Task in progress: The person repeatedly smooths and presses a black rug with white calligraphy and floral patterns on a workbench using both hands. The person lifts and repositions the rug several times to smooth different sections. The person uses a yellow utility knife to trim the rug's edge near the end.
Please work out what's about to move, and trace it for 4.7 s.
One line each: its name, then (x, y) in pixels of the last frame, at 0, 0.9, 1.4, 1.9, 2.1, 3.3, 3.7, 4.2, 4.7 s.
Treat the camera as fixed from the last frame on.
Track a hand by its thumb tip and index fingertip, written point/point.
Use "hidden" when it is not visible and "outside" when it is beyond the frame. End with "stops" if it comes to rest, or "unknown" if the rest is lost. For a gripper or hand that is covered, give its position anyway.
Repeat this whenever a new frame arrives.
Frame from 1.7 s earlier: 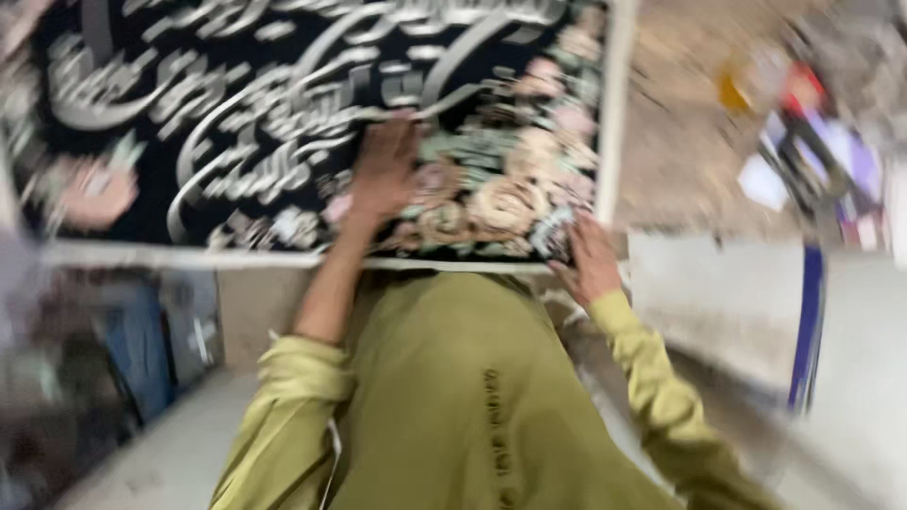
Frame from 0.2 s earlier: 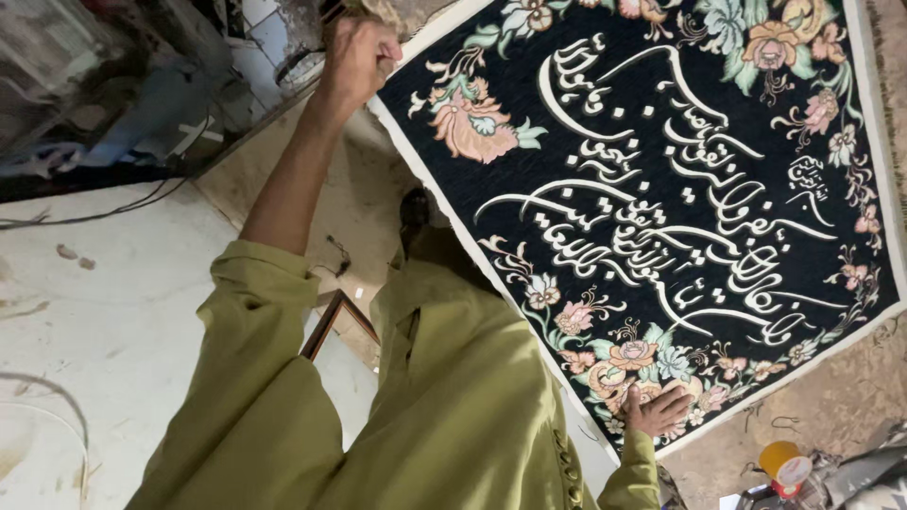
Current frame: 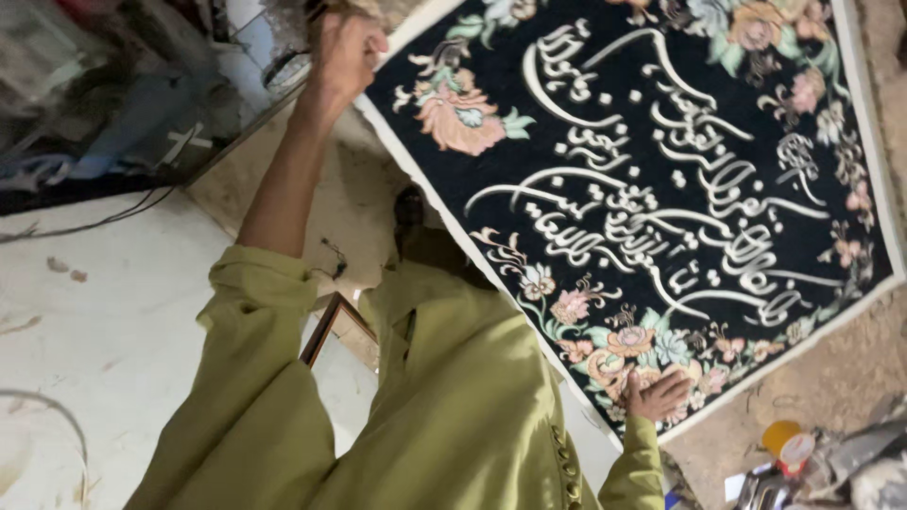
black calligraphy rug with floral border: (655, 177) (646, 229) stops
left hand: (375, 44)/(385, 39) (654, 438)/(673, 396) (610, 362)/(615, 311) (592, 382)/(598, 331) (577, 352)/(581, 301) (612, 311)/(615, 253) (558, 223)/(546, 165) (537, 266)/(540, 212) (533, 305)/(539, 250)
right hand: (629, 362)/(689, 359) (618, 385)/(660, 369) (597, 407)/(667, 378) (587, 388)/(658, 355) (586, 391)/(659, 358) (595, 388)/(667, 356) (598, 393)/(670, 359) (578, 352)/(649, 322) (584, 358)/(654, 328)

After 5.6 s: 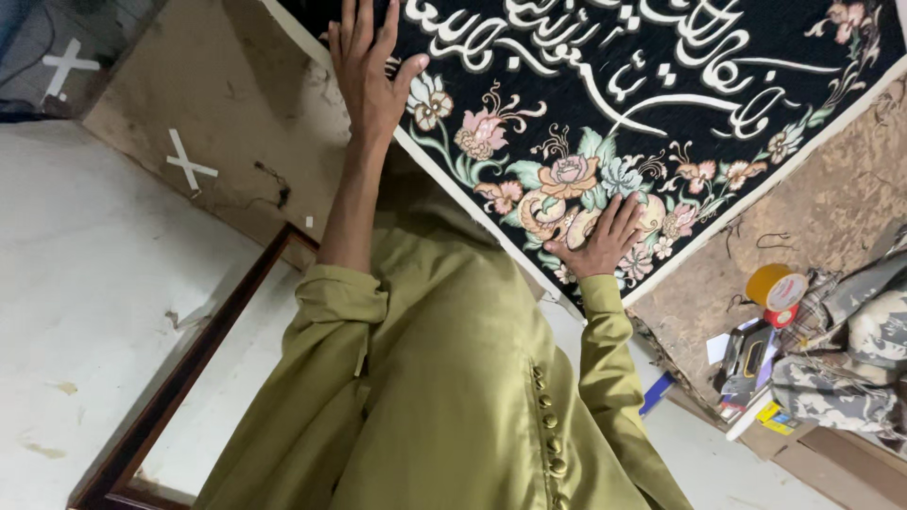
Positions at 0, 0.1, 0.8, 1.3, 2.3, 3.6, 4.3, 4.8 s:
left hand: (431, 41)/outside (433, 35)/outside (465, 77)/outside (461, 22)/outside (436, 67)/outside outside outside outside
right hand: (542, 243)/(622, 196) (542, 242)/(622, 195) (542, 239)/(620, 192) (545, 240)/(623, 192) (576, 176)/(625, 153) (582, 185)/(630, 162) stops

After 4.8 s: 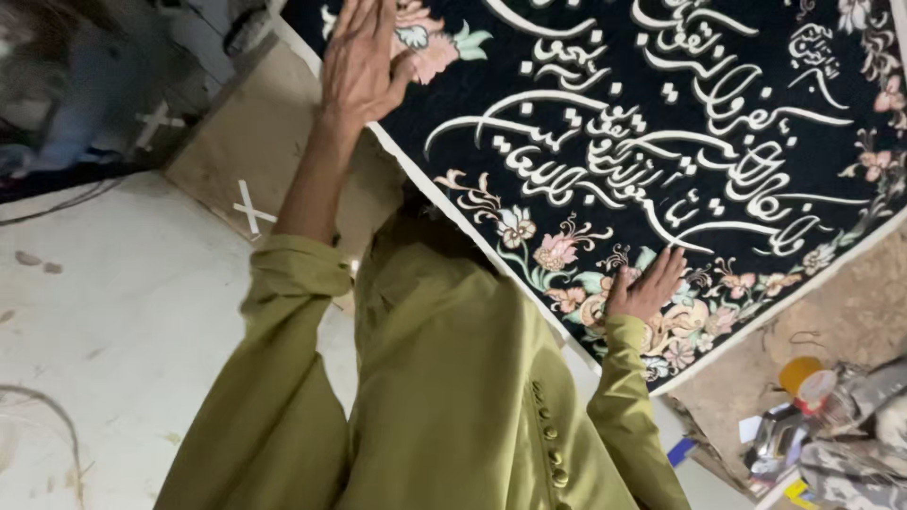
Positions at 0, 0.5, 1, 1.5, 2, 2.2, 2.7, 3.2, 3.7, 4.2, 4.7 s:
left hand: (416, 55)/outside (424, 85)/(395, 8) (451, 138)/(428, 54) (404, 71)/outside unknown

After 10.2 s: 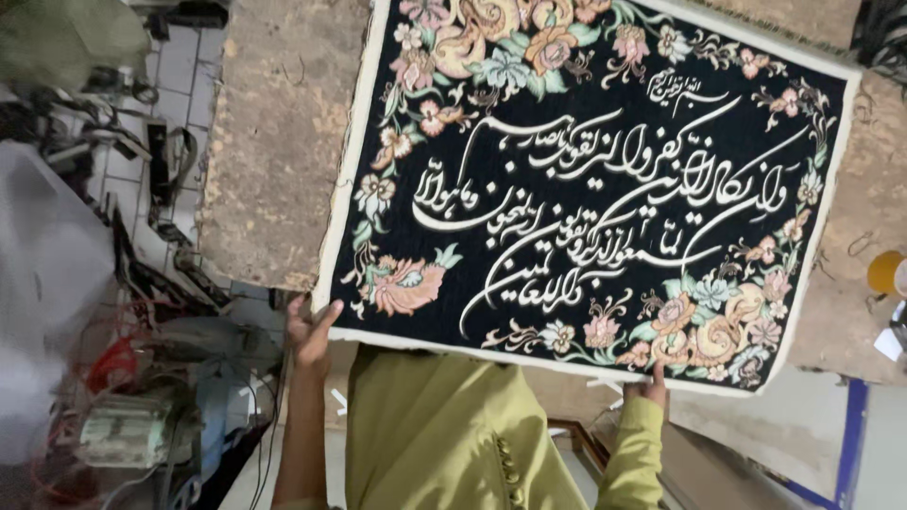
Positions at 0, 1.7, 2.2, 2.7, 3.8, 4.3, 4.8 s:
black calligraphy rug with floral border: (588, 191) (595, 210) (588, 184) (597, 193) (522, 195) (516, 243) (548, 200)
left hand: (338, 302)/(311, 289) outside (347, 319)/(335, 296) (326, 262)/(308, 260) (540, 13)/outside unknown
right hand: (668, 353)/(647, 348) (653, 377)/(646, 372) (716, 359)/(695, 351) (688, 337)/(702, 321) (647, 388)/(660, 381) (641, 438)/(657, 437) (680, 409)/(712, 413)

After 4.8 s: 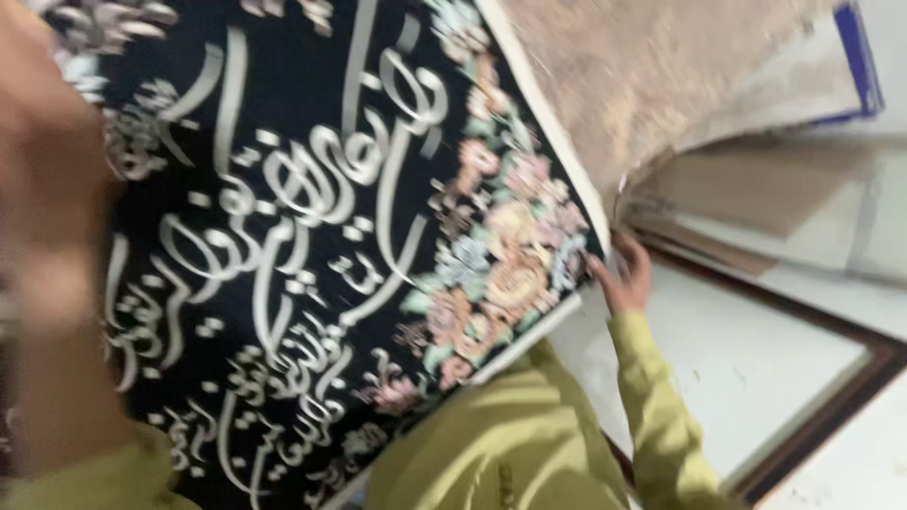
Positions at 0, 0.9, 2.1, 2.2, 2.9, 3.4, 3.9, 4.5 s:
black calligraphy rug with floral border: (269, 255) (314, 302) (319, 313) (321, 314) (309, 313) (312, 321) (317, 320) (322, 321)
yellow utility knife: hidden (468, 313) (470, 287) (466, 282) (465, 269) (461, 269) (458, 258) (456, 262)
left hand: (92, 101)/(68, 40) (499, 269)/(516, 221) (518, 248)/(521, 220) (514, 243)/(515, 217) (509, 232)/(505, 224) (517, 227)/(511, 231) (502, 225)/(498, 236) (500, 227)/(494, 232)
right hand: (590, 262)/(621, 237) (511, 208)/(504, 188) (514, 214)/(497, 198) (516, 213)/(496, 198) (511, 206)/(492, 195) (508, 206)/(491, 194) (497, 215)/(489, 195) (497, 213)/(490, 197)

